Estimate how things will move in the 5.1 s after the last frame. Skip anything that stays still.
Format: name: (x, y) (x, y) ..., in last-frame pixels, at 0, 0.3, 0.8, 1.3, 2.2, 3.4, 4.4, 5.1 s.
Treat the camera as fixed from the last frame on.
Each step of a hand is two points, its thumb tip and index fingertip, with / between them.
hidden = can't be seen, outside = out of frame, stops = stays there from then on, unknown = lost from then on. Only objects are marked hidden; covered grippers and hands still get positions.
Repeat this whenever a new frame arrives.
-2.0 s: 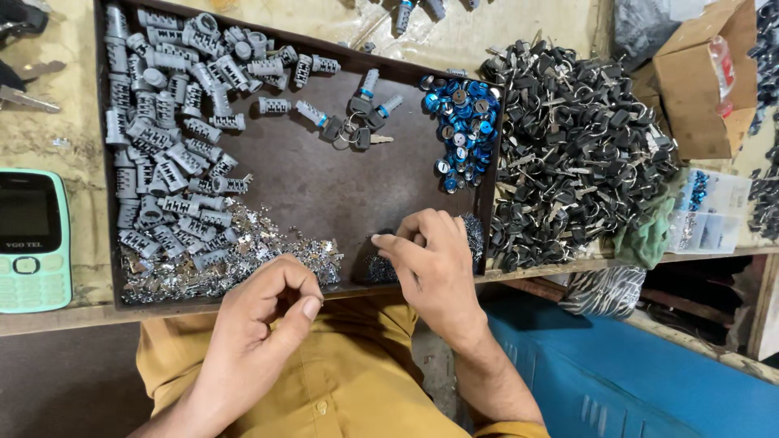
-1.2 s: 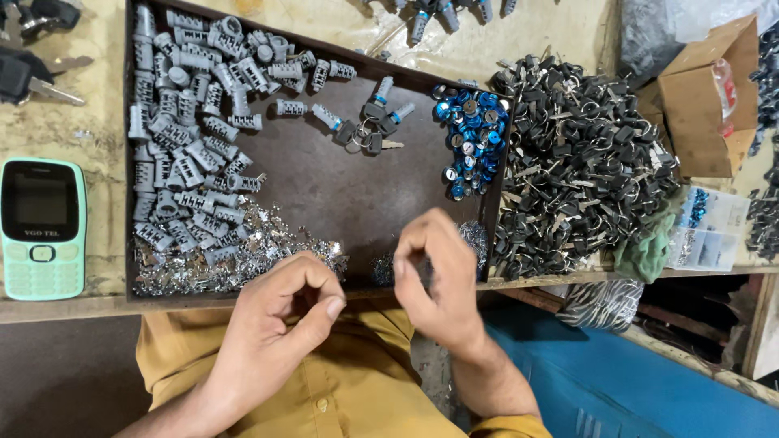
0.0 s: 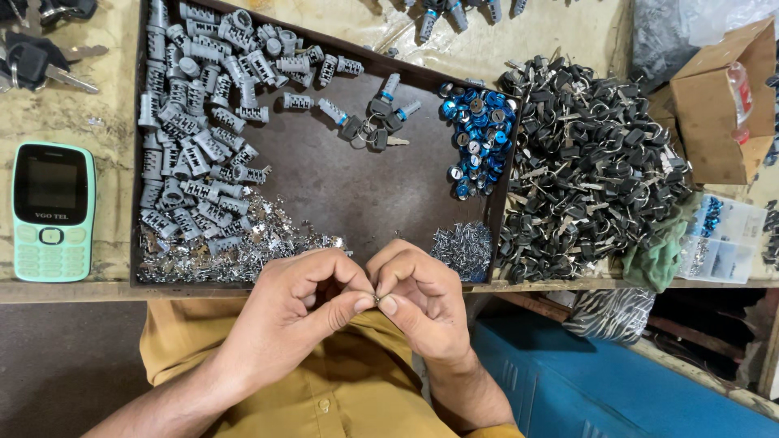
grey lock cylinder: hidden hidden hidden hidden hidden hidden (357, 301) (365, 286)
left hand: (368, 300)/(358, 300) (367, 307)/(355, 300) (350, 280)/(350, 285) (365, 293)/(360, 297) (379, 291)/(381, 297) (273, 298)/(271, 303) (342, 303)/(328, 306) (354, 287)/(349, 286)
right hand: (388, 303)/(383, 296) (384, 306)/(386, 297) (470, 261)/(476, 236) (502, 251)/(503, 242) (392, 299)/(406, 295) (241, 148)/(228, 136) (353, 295)/(362, 281) (374, 287)/(380, 273)

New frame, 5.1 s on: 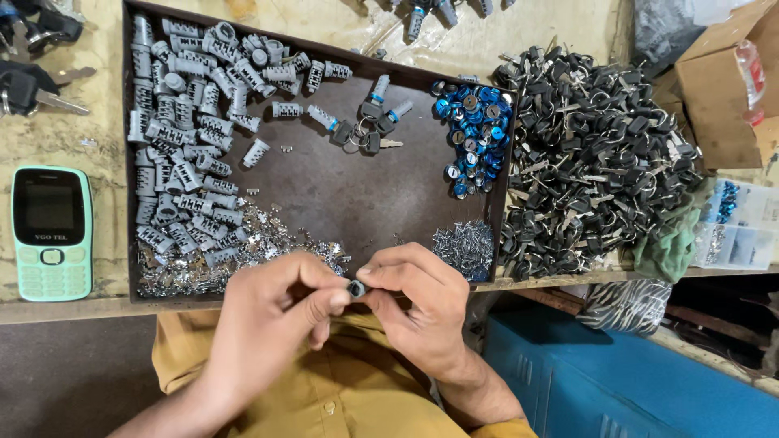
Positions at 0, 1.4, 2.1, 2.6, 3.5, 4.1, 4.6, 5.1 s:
bunch of black-headed keys with lock cylinders: (364, 129) (364, 129) (364, 129) (353, 133) (355, 247) (357, 336) (338, 281) (421, 181)
grey lock cylinder: (355, 288) (359, 285) (311, 275) (287, 273) hidden hidden (284, 299) hidden
blue lock cap: hidden (365, 276) (315, 272) (290, 270) (319, 293) (345, 312) (302, 293) hidden
left hand: (345, 290)/(340, 290) (348, 296)/(344, 286) (311, 283)/(314, 270) (281, 277)/(294, 267) (333, 345)/(356, 326) (299, 365)/(326, 307) (315, 298)/(296, 272) (220, 301)/(210, 271)
right hand: (366, 289)/(370, 275) (368, 292)/(373, 264) (338, 292)/(342, 226) (367, 149)/(368, 127) (359, 310)/(352, 292) (358, 333)/(383, 323) (410, 311)/(334, 236) (404, 212)/(383, 171)

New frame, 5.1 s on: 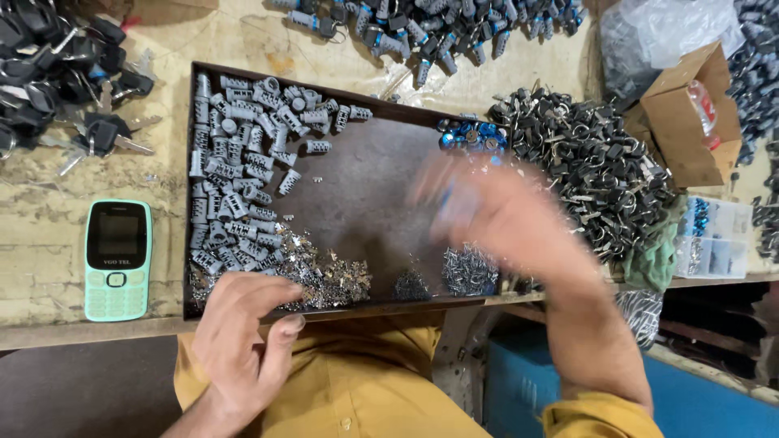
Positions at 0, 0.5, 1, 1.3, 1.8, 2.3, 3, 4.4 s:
left hand: (300, 310)/(287, 286) (280, 292)/(277, 285) (283, 289)/(278, 283) (281, 286)/(278, 281) (336, 337)/(330, 332) (355, 323)/(349, 324) (355, 318)/(348, 320) (397, 313)/(391, 316)
right hand: (442, 232)/(423, 199) (309, 185)/(304, 175) (334, 179)/(325, 168) (311, 173)/(309, 165) (341, 330)/(345, 322) (433, 266)/(432, 249) (431, 243)/(431, 230) (415, 310)/(413, 305)

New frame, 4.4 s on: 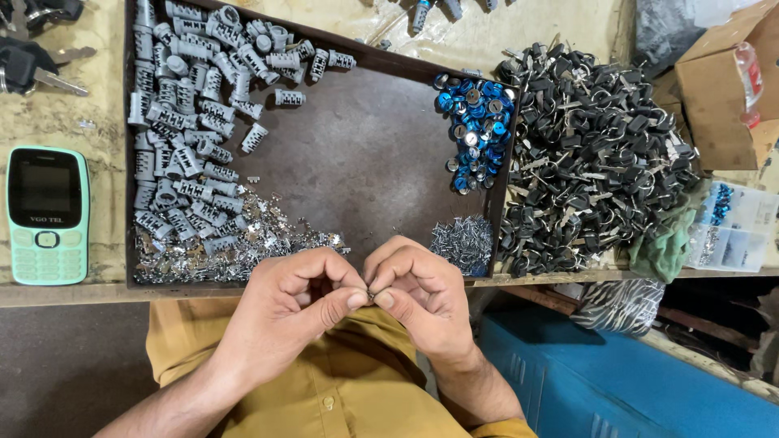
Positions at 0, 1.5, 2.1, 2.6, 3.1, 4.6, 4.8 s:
grey lock cylinder: (253, 137) (253, 137) (253, 137) (253, 137) hidden (345, 279) (352, 276)
left hand: (359, 297)/(354, 299) (378, 279)/(374, 290) (363, 279)/(367, 284) (364, 282)/(361, 286) (295, 272)/(287, 281) (335, 281)/(315, 284) (344, 269)/(329, 275)
right hand: (380, 295)/(378, 289) (430, 287)/(432, 284) (381, 284)/(393, 278) (369, 285)/(385, 280) (254, 150)/(232, 124) (354, 269)/(348, 253) (362, 266)/(357, 250)

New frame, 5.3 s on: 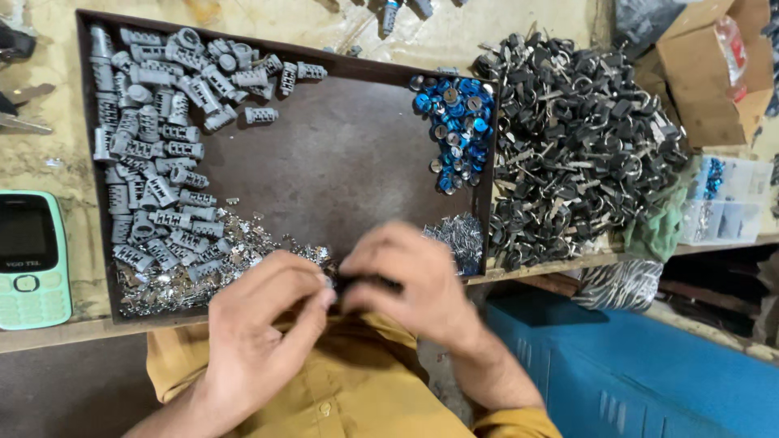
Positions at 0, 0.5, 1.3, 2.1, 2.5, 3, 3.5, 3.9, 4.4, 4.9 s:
grey lock cylinder: (326, 283) (325, 292) (323, 306) (335, 296) (346, 312) (341, 318) (334, 300) (342, 300) (350, 298) (340, 295)
blue lock cap: hidden (365, 249) (325, 301) (343, 309) (353, 313) (353, 319) (349, 271) (351, 276) (358, 281) (352, 284)
left hand: (321, 294)/(317, 291) (333, 307)/(325, 299) (335, 314)/(320, 252) (352, 312)/(356, 293) (354, 323)/(352, 281) (341, 336)/(333, 285) (328, 319)/(316, 278) (334, 312)/(325, 276) (330, 309)/(333, 297) (330, 309)/(326, 302)
right hand: (353, 286)/(361, 262) (374, 257)/(366, 233) (336, 362)/(329, 296) (351, 303)/(360, 293) (355, 332)/(360, 305) (362, 325)/(357, 309) (351, 311)/(353, 285) (349, 303)/(354, 288) (349, 298)/(355, 287) (340, 303)/(349, 292)

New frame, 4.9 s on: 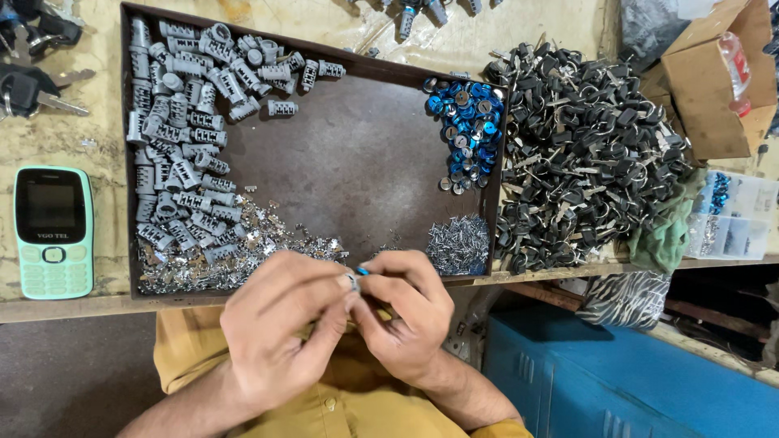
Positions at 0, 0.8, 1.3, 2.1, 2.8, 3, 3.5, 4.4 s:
grey lock cylinder: (351, 283) (357, 289) (353, 290) (347, 279) (341, 271) (344, 270) (330, 271) (328, 148)
blue lock cap: (363, 271) (363, 278) (362, 284) (351, 274) (343, 265) (346, 264) (341, 272) hidden
black-headed keys on a ring: hidden hidden hidden hidden (568, 180) (621, 223) (392, 274) (355, 137)
left hand: (343, 291)/(340, 282) (346, 302)/(341, 291) (346, 302)/(339, 297) (361, 291)/(370, 278) (340, 272)/(347, 257) (343, 271)/(352, 257) (340, 272)/(341, 256) (240, 258)/(224, 247)
right hand: (351, 290)/(361, 278) (371, 292)/(373, 257) (373, 294)/(368, 277) (354, 301)/(371, 272) (572, 185)/(577, 176) (646, 225)/(648, 215) (390, 275)/(397, 256) (355, 167)/(343, 138)

